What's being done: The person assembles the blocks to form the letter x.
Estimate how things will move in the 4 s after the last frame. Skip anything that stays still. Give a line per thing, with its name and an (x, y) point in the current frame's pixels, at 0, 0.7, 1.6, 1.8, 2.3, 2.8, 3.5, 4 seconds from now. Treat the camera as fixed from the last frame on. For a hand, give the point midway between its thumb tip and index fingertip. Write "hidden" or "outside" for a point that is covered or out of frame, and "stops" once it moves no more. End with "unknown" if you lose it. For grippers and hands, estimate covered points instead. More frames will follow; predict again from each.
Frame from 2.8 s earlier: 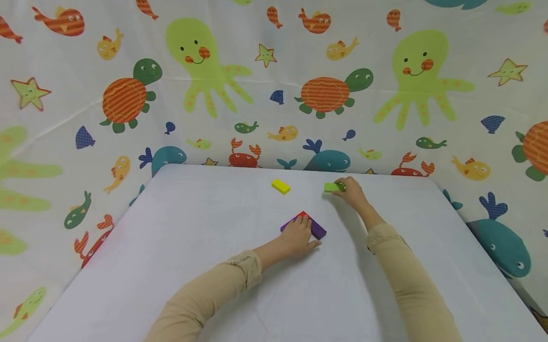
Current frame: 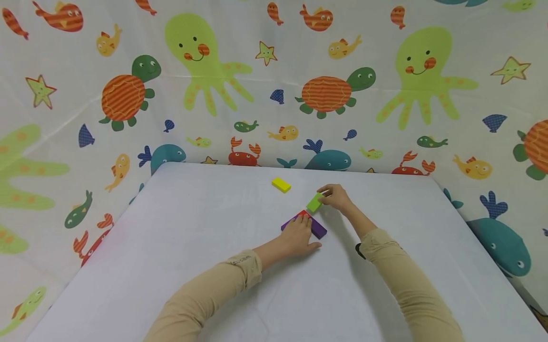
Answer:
right hand: (315, 196) (312, 199) (311, 205) (311, 206) (313, 207) (313, 204) (312, 202) (318, 206)

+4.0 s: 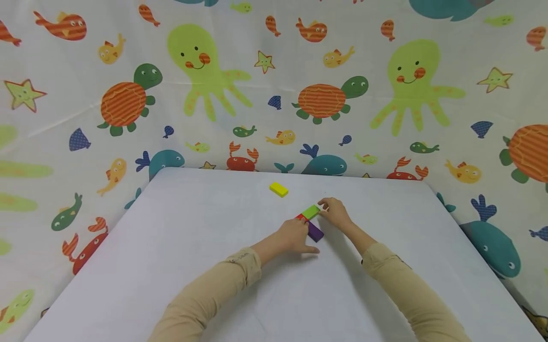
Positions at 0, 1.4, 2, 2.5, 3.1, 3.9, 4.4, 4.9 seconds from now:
left hand: (307, 241) (304, 233) (302, 231) (301, 224) (288, 202) (276, 187) stops
right hand: (315, 208) (301, 222) stops

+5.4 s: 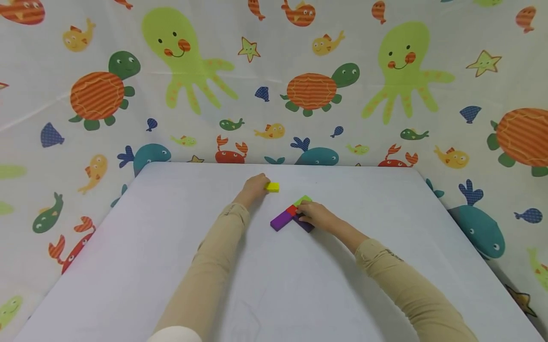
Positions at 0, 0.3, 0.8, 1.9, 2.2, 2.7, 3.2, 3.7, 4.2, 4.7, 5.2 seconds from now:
yellow block: (271, 187) (270, 187) (263, 182) (259, 179) (264, 180) (268, 182) (270, 191) (271, 197) (277, 197) (280, 196) (281, 202)
left hand: (264, 188) (262, 188) (255, 183) (253, 180) (258, 180) (263, 184) (265, 193) (266, 199) (271, 198) (274, 196) (276, 200)

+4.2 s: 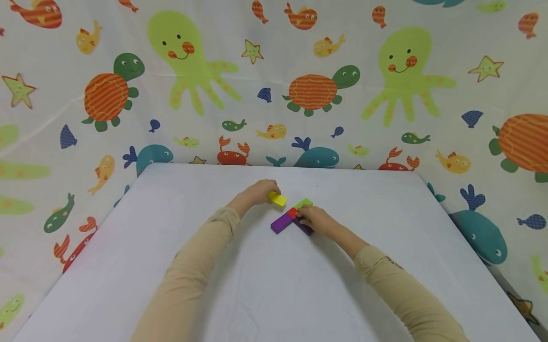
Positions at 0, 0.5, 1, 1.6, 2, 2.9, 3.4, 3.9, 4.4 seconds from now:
yellow block: (278, 199) (281, 197) (282, 204) (285, 206) (285, 206) (286, 206) (285, 207) (285, 206) hidden
left hand: (272, 199) (276, 198) (277, 202) (280, 204) stops

